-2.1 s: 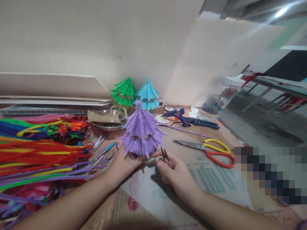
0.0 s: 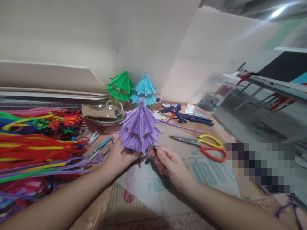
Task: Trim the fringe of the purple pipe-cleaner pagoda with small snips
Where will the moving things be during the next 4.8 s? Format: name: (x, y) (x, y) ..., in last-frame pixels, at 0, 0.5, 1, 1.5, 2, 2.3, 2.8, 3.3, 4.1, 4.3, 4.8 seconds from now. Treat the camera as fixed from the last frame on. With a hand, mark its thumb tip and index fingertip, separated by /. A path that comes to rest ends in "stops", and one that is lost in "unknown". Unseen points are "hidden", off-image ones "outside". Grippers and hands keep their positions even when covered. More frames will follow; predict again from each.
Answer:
left hand: (145, 147)/(144, 139) (146, 147)/(144, 140) (143, 145)/(142, 138) (143, 145)/(142, 141) (145, 146)/(140, 148) (146, 146)/(143, 145) (146, 147)/(144, 141) (146, 147)/(144, 139) (146, 147)/(144, 142) stops

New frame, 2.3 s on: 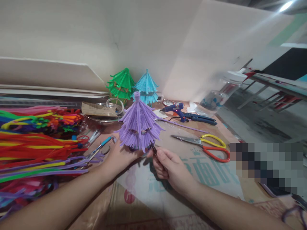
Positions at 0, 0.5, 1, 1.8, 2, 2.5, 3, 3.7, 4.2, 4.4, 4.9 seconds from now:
left hand: (147, 146)/(144, 145) (147, 146)/(145, 140) (147, 147)/(145, 138) (147, 147)/(145, 141) (148, 147)/(144, 141) (149, 147)/(144, 142) (152, 147)/(146, 143) (147, 146)/(143, 143) (141, 143)/(138, 146) (139, 144)/(136, 142) (138, 145)/(136, 145)

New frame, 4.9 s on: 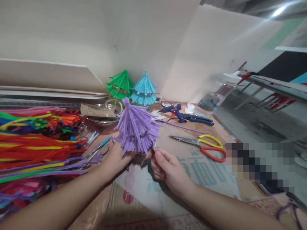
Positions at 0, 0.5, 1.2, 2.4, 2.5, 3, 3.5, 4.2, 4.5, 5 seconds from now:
right hand: (154, 151)/(148, 159) (154, 151)/(148, 159) (155, 151)/(148, 159) (154, 151)/(148, 159) (154, 151)/(148, 159) (155, 150)/(151, 161) (155, 151)/(149, 159) (155, 152)/(152, 163) (155, 152)/(150, 162) (154, 154)/(152, 164)

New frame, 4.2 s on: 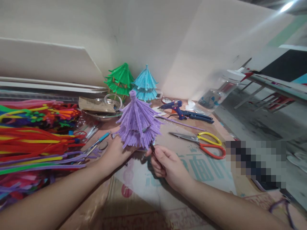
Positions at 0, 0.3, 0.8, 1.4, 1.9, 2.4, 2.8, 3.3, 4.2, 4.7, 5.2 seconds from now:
left hand: (138, 142)/(137, 140) (137, 142)/(136, 141) (138, 141)/(137, 139) (137, 140)/(137, 137) (139, 142)/(137, 144) (140, 142)/(134, 147) (140, 141)/(139, 142) (139, 142)/(137, 145) (140, 142)/(138, 144) (140, 142)/(138, 145) (141, 142)/(139, 142)

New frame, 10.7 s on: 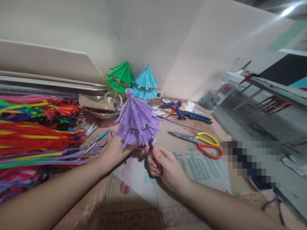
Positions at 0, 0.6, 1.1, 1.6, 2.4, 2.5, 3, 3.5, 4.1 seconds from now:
small dark snips: (152, 150) (152, 151) (150, 154) stops
left hand: (139, 140)/(137, 140) (139, 138)/(138, 134) (138, 140)/(134, 142) (137, 141)/(134, 145) (138, 141)/(138, 142) (138, 141)/(138, 142) (138, 141)/(135, 142) stops
right hand: (152, 146)/(148, 156) (153, 148)/(146, 158) (152, 152)/(144, 162) (152, 154)/(146, 165) (151, 153)/(146, 164) stops

